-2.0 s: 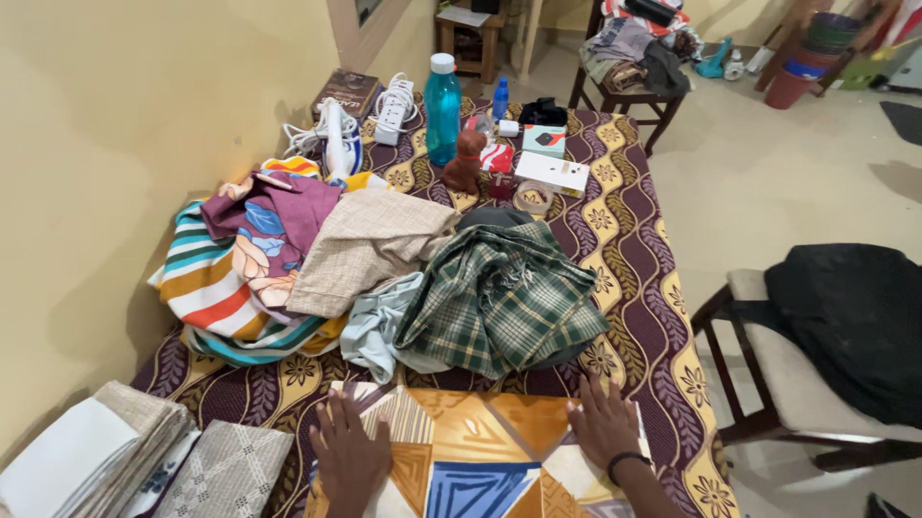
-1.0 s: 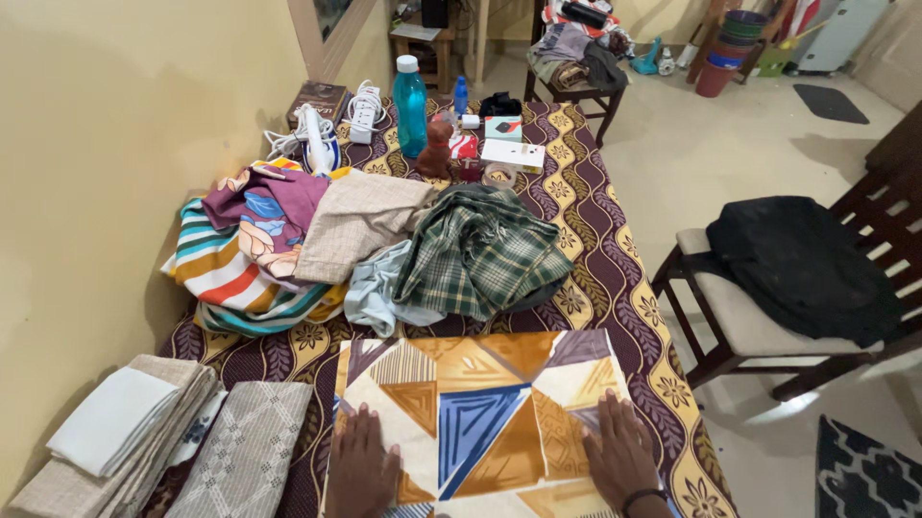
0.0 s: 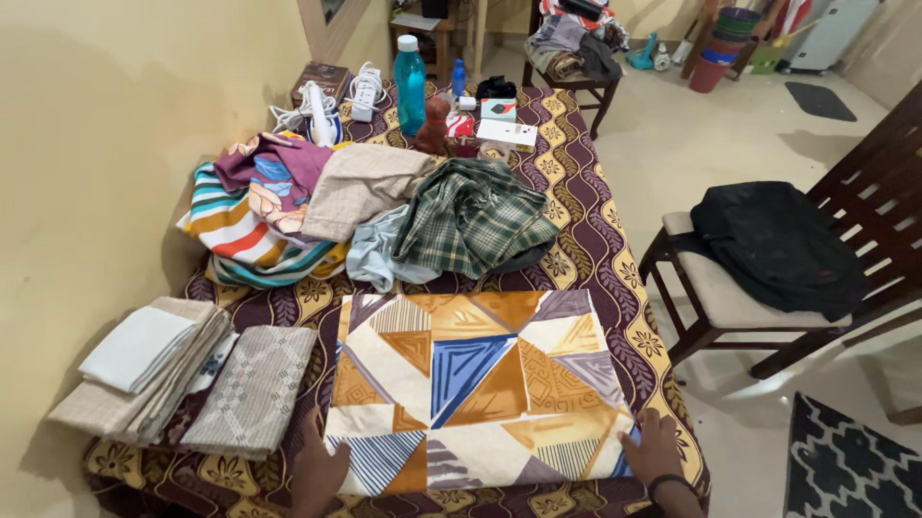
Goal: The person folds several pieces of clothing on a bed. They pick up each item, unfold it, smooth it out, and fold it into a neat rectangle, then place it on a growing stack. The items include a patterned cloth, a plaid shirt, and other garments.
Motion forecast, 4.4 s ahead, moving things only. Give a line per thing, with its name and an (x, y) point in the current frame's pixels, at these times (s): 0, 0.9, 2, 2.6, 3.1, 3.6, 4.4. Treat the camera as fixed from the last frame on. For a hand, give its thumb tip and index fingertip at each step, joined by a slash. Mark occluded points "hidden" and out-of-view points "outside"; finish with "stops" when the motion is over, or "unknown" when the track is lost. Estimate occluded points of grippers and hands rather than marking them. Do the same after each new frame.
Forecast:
orange, blue and cream geometric-patterned cloth: (480, 388) (478, 361) (475, 350) (471, 357) (471, 354) (472, 347) (465, 348)
left hand: (346, 441)/(312, 407) (342, 412)/(340, 392) (345, 342)/(343, 330) (341, 329)/(333, 335) (341, 328)/(332, 337) (351, 326)/(334, 318) (373, 339)/(337, 318)
right hand: (617, 430)/(640, 409) (656, 394)/(644, 380) (604, 307)/(608, 311) (596, 316)/(604, 322) (594, 311)/(602, 319) (582, 312)/(593, 306) (541, 327)/(559, 299)

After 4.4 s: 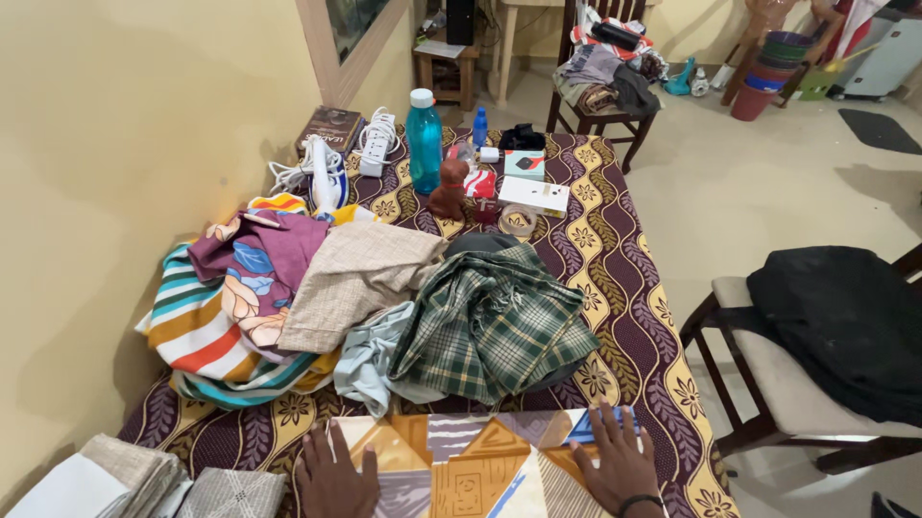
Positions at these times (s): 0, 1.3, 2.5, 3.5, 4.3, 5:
orange, blue and cream geometric-patterned cloth: (478, 469) (478, 467) (494, 477) (485, 496) (484, 491) (485, 487)
left hand: (370, 450)/(329, 421) (357, 482)/(331, 447) (315, 456)/(315, 448) (431, 474)/(419, 436) (351, 476)/(319, 446) (492, 487)/(474, 433)
right hand: (574, 447)/(595, 408) (621, 491)/(627, 450) (697, 458)/(689, 443) (558, 479)/(566, 429) (616, 453)/(641, 426) (635, 478)/(644, 492)

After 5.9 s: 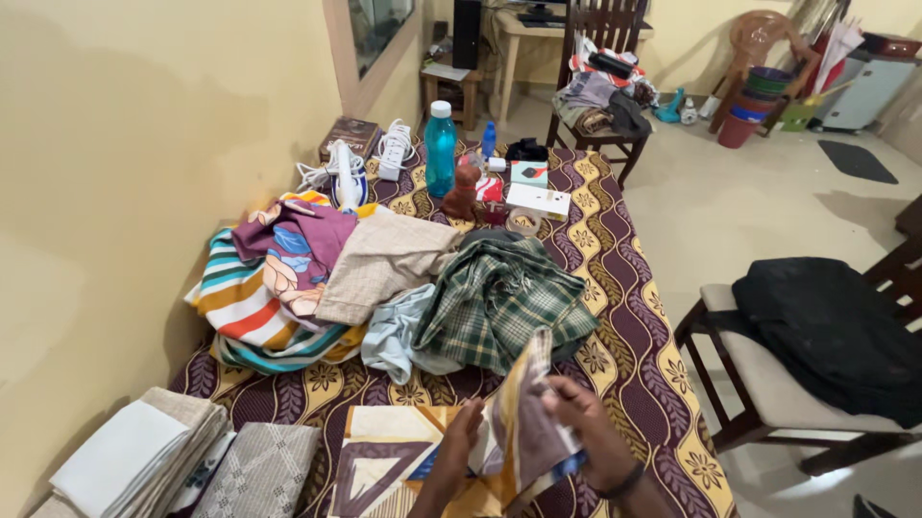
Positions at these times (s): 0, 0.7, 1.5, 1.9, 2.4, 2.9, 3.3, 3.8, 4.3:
orange, blue and cream geometric-patterned cloth: (468, 449) (456, 441) (410, 461) (421, 457) (414, 455) (420, 457) (487, 453) (499, 460) (508, 454)
left hand: (466, 397)/(484, 394) (454, 384)/(494, 389) (355, 435)/(369, 434) (408, 430)/(395, 407) (378, 439)/(347, 412) (354, 426)/(349, 432) (422, 421)/(411, 416) (438, 434)/(423, 426) (450, 452)/(440, 434)
right hand: (547, 402)/(534, 391) (503, 409)/(490, 392) (467, 456)/(480, 412) (444, 467)/(454, 419) (436, 472)/(452, 421) (482, 433)/(489, 425) (552, 417)/(556, 410) (513, 442)/(521, 412) (489, 449)/(500, 412)

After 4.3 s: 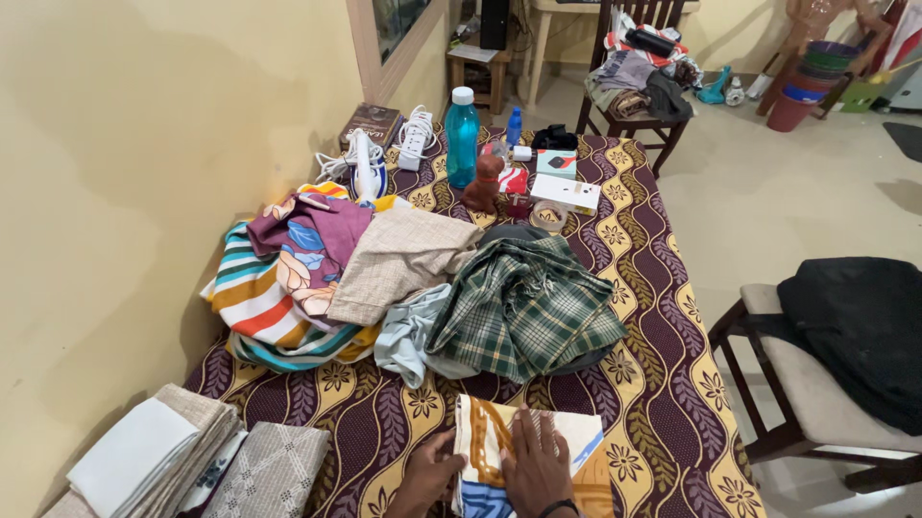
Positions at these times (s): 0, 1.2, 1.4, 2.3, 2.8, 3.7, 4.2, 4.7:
orange, blue and cream geometric-patterned cloth: (526, 460) (572, 453) (573, 461) (567, 463) (562, 471) outside outside outside
left hand: (465, 456)/(456, 435) (580, 476)/(547, 413) (594, 496)/(578, 438) (581, 488)/(561, 434) (538, 452)/(526, 426) outside/(362, 489) (235, 511)/(244, 485) (232, 510)/(242, 477)
right hand: (507, 454)/(519, 416) (590, 429)/(573, 428) (584, 444)/(584, 440) (578, 483)/(565, 422) (580, 430)/(582, 425) (433, 414)/(426, 422) (325, 423)/(324, 395) (264, 481)/(258, 430)

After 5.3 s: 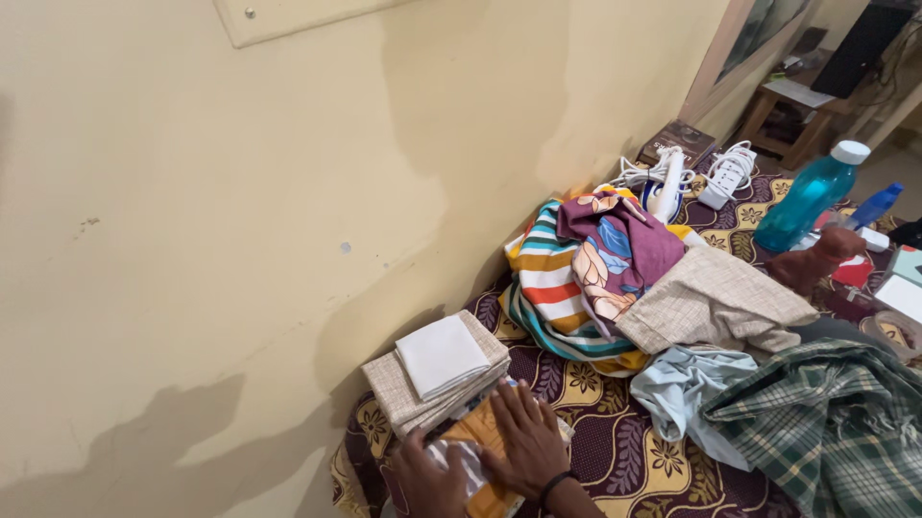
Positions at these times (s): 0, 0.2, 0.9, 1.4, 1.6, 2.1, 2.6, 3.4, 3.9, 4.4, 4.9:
orange, blue and cream geometric-patterned cloth: (475, 449) (485, 447) (497, 435) (527, 428) stops
beige woven garment: (713, 305) (713, 305) (713, 305) (713, 305) (722, 302) (722, 300) (738, 314) (715, 450) (715, 473) (732, 495) outside
left hand: (444, 437)/(417, 418) (499, 446)/(487, 418) (513, 466)/(475, 413) (544, 391)/(532, 374) (548, 395)/(538, 378) (557, 384)/(551, 376) (557, 373)/(557, 372) (693, 508)/(728, 485) outside outside outside
right hand: (482, 447)/(499, 390) (487, 450)/(504, 390) (525, 405)/(534, 370) (641, 361)/(631, 316) (641, 354)/(626, 326) (655, 351)/(648, 336) (750, 333)/(724, 315) outside/(706, 517) outside outside outside

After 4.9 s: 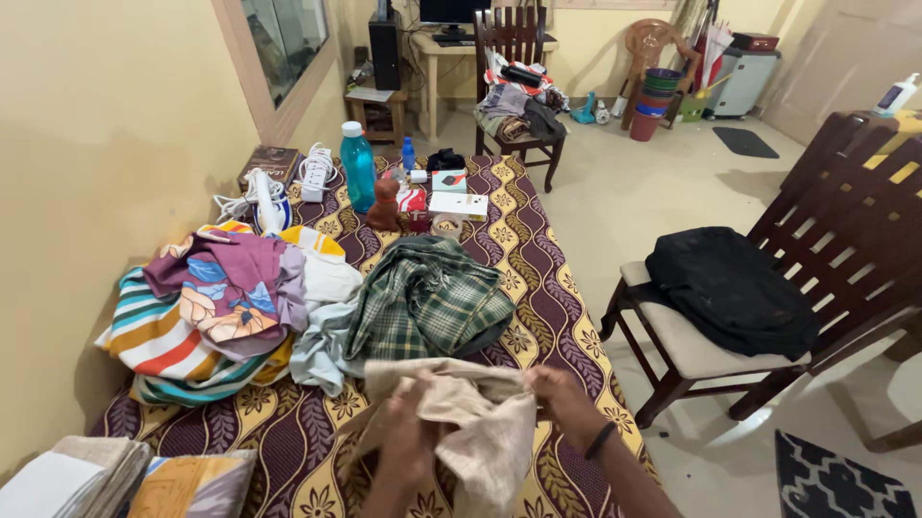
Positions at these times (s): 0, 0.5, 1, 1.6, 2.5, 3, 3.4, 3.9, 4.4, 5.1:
beige woven garment: (461, 417) (459, 430) (462, 440) (449, 413) (469, 391) (474, 363) (527, 366) (480, 385) (453, 415) (413, 268)
left hand: (429, 383)/(436, 381) (239, 428)/(263, 414) (342, 477)/(321, 437) (256, 418)/(267, 406) (379, 405)/(385, 404) (447, 452)/(453, 449) (429, 391)/(442, 388) (331, 320)/(341, 319) (353, 443)/(353, 450) (238, 283)/(237, 267)
right hand: (530, 375)/(516, 384) (634, 367)/(621, 367) (583, 434)/(588, 421) (585, 384)/(601, 352) (514, 369)/(482, 375) (535, 331)/(515, 316) (634, 319)/(595, 308) (621, 349)/(602, 346) (554, 406)/(559, 402) (543, 260)/(534, 234)

